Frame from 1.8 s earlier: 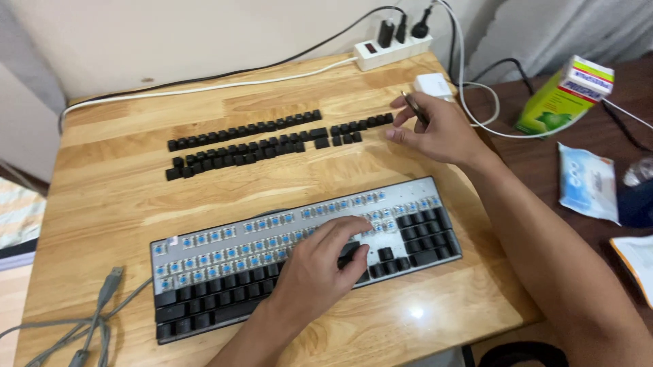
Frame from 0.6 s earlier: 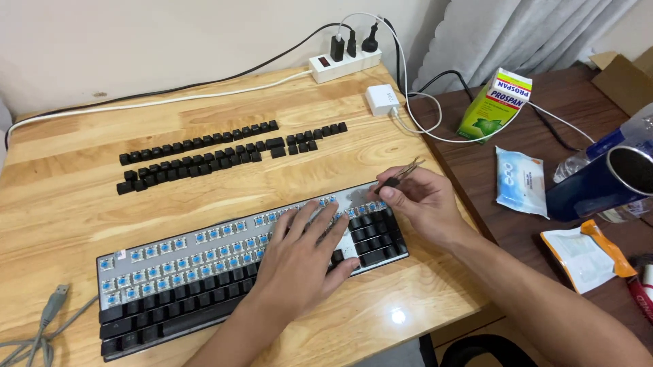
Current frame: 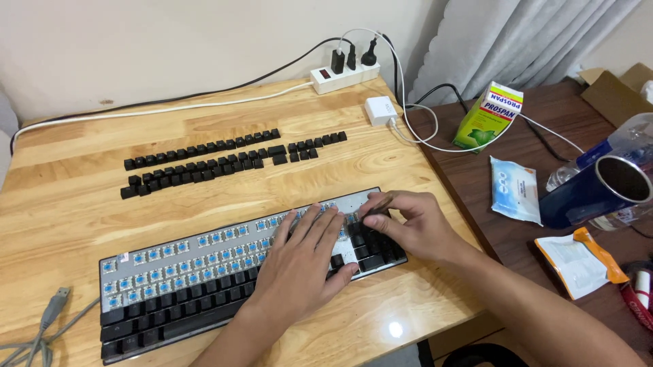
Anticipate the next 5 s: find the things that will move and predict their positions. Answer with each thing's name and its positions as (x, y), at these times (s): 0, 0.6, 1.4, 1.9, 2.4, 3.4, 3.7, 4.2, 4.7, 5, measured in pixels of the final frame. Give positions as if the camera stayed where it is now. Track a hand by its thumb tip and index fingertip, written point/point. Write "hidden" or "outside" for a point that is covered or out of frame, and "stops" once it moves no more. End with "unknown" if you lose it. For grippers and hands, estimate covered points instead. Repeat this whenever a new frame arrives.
wire keycap puller with black handle: (375, 209) (360, 223) (373, 224) (368, 229) (371, 221) (373, 216) (372, 218) (377, 216) (371, 197) (377, 229)
small black keycap: (354, 228) (354, 230) (347, 235) (341, 240) (342, 237) (337, 233) (335, 234) (341, 231) stops
left hand: (356, 265)/(341, 217) (355, 266)/(340, 219) (357, 268)/(342, 218) (349, 252)/(339, 226) (347, 249)/(336, 222) (341, 241)/(338, 221) (343, 242)/(341, 223) (340, 238)/(342, 226) (337, 244)/(341, 219) (343, 242)/(343, 225)
right hand: (367, 222)/(363, 213) (354, 243)/(356, 203) (364, 227)/(356, 221) (353, 239)/(348, 235) (355, 236)/(345, 229) (353, 237)/(347, 232) (350, 239)/(344, 237) (351, 232)/(351, 230) (356, 225)/(360, 193) (388, 234)/(393, 219)

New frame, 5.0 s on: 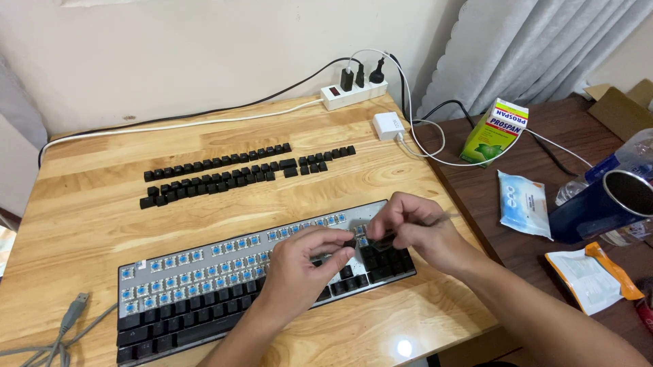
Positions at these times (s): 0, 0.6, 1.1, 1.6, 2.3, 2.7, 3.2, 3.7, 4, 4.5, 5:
wire keycap puller with black handle: (386, 240) (382, 250) hidden hidden hidden (408, 178) (403, 192) (401, 201) (401, 201) (386, 225) (384, 226)
small black keycap: (350, 244) (347, 242) (351, 178) (332, 167) stops
left hand: (352, 252)/(353, 236) (346, 251)/(343, 236) (350, 256)/(345, 234) (355, 264)/(345, 238) (358, 268)/(352, 249) (360, 273)/(360, 260) (370, 288)/(372, 248) (369, 290)/(370, 250) (369, 289)/(370, 251) (367, 290)/(369, 252) (333, 249)/(319, 214)
right hand: (397, 245)/(401, 230) (354, 255)/(346, 238) (356, 179)/(355, 172) (337, 170)/(335, 163) (356, 160)/(354, 147) (405, 182)/(402, 181) (400, 201)/(393, 192) (396, 203)/(399, 199) (393, 206)/(397, 205) (376, 236)/(375, 220) (378, 255)/(381, 209)

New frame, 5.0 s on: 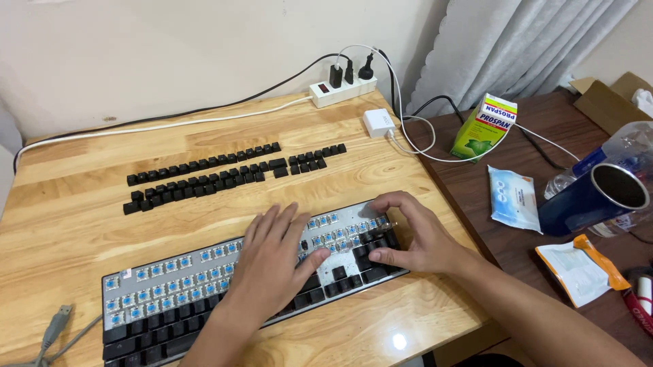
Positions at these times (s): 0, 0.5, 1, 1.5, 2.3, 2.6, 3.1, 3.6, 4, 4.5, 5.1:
wire keycap puller with black handle: (377, 226) (378, 226) (383, 227) (385, 225) (385, 216) (388, 211) (372, 265) (377, 248) (384, 229) hidden hidden
small black keycap: (365, 238) (365, 238) (367, 238) (367, 236) (366, 229) (365, 223) (345, 264) (347, 259) (345, 249) stops
left hand: (326, 251)/(310, 215) (329, 252)/(312, 216) (328, 251)/(311, 217) (329, 252)/(311, 218) (329, 251)/(311, 215) (328, 251)/(316, 217) (354, 273)/(352, 250) (355, 271)/(348, 246) (341, 264)/(348, 238) (352, 270)/(343, 252) (354, 275)/(339, 247)
right hand: (372, 256)/(374, 209) (368, 236)/(368, 231) (372, 235)/(370, 233) (371, 235)/(370, 233) (373, 225)/(367, 224) (374, 220)/(369, 214) (350, 274)/(354, 264) (357, 258)/(355, 250) (361, 246)/(369, 226) (368, 264)/(354, 255) (358, 266)/(350, 257)

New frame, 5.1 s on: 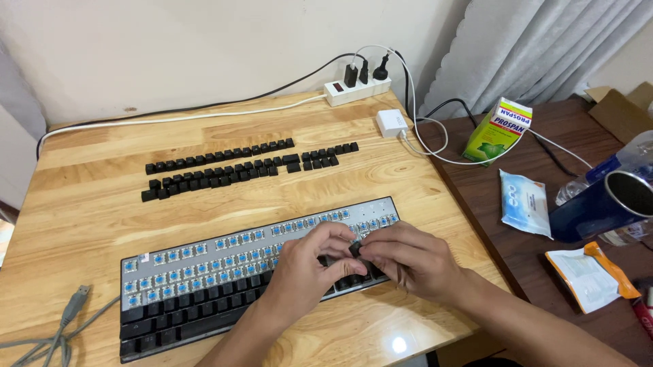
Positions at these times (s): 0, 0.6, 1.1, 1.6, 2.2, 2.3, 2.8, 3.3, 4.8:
wire keycap puller with black handle: hidden hidden hidden hidden hidden hidden (426, 195) (422, 197) (401, 221)
small black keycap: (355, 248) (349, 239) (351, 173) (340, 160) stops
left hand: (366, 269)/(352, 242) (353, 252)/(345, 228) (354, 252)/(342, 218) (355, 257)/(342, 221) (357, 261)/(350, 229) (358, 264)/(353, 233) (387, 286)/(379, 237) (379, 287)/(379, 242) (376, 288)/(380, 244)
right hand: (372, 260)/(364, 251) (362, 247)/(359, 244) (356, 175)/(354, 172) (344, 162)/(343, 160) (353, 161)/(355, 153) (366, 168)/(368, 153) (424, 197)/(407, 196) (416, 198)/(413, 191) (389, 227)/(388, 222)

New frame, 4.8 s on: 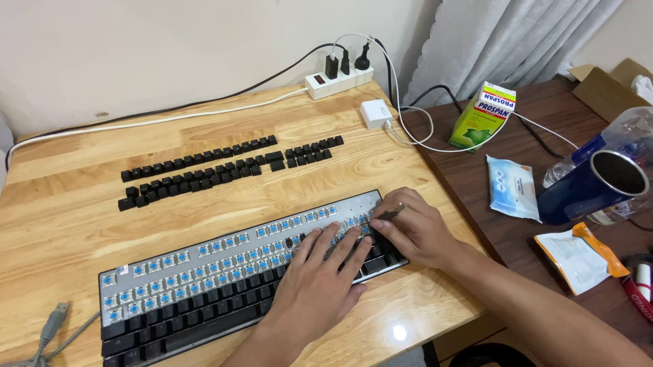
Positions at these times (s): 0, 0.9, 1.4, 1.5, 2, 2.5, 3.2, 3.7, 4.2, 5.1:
wire keycap puller with black handle: (387, 215) (384, 212) (383, 214) (383, 214) (376, 219) (368, 241) (393, 225) (388, 261) (393, 254) (359, 158)
small black keycap: (373, 226) (373, 226) (373, 226) (373, 226) (361, 239) (347, 254) (345, 242) (343, 241) (350, 237) (344, 163)
left hand: (366, 285)/(367, 240) (366, 285)/(367, 241) (365, 285)/(367, 240) (366, 285)/(367, 240) (372, 280)/(362, 230) (359, 263)/(346, 241) (341, 256)/(343, 242) (338, 253)/(342, 232) (341, 258)/(344, 231) (350, 265)/(348, 260)
right hand: (375, 222)/(374, 217) (374, 222)/(376, 217) (374, 218)/(376, 220) (374, 219)/(376, 219) (367, 228)/(367, 223) (355, 249)/(351, 251) (367, 228)/(368, 231) (358, 255)/(352, 238) (360, 247)/(355, 230) (348, 163)/(361, 171)

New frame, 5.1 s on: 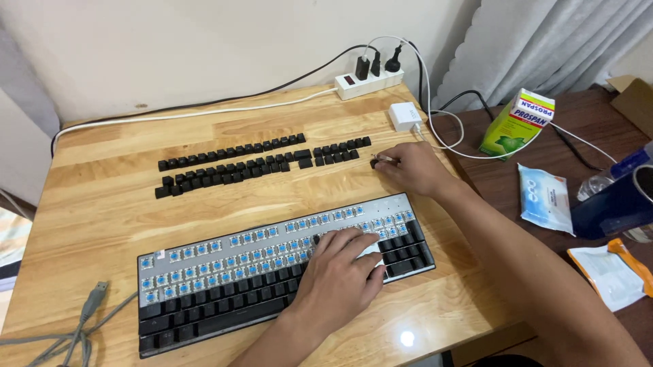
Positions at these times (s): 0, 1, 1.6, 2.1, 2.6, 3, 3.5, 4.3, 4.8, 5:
wire keycap puller with black handle: (389, 159) (390, 150) (434, 183) (430, 190) stops
small black keycap: (374, 163) (363, 152) stops
left hand: (382, 265)/(379, 260) (382, 266)/(378, 262) (382, 265)/(381, 263) (383, 264)/(380, 263) (400, 261)/(399, 241) (415, 231)/(426, 215) (411, 237)/(417, 217) (396, 235)/(410, 221) stops
right hand: (378, 164)/(390, 172) (371, 154)/(373, 146) (435, 195)/(424, 177) (428, 197)/(427, 180) (421, 207)/(421, 197) (413, 245)/(416, 227) (411, 247)/(424, 238) (403, 254)/(426, 246) stops

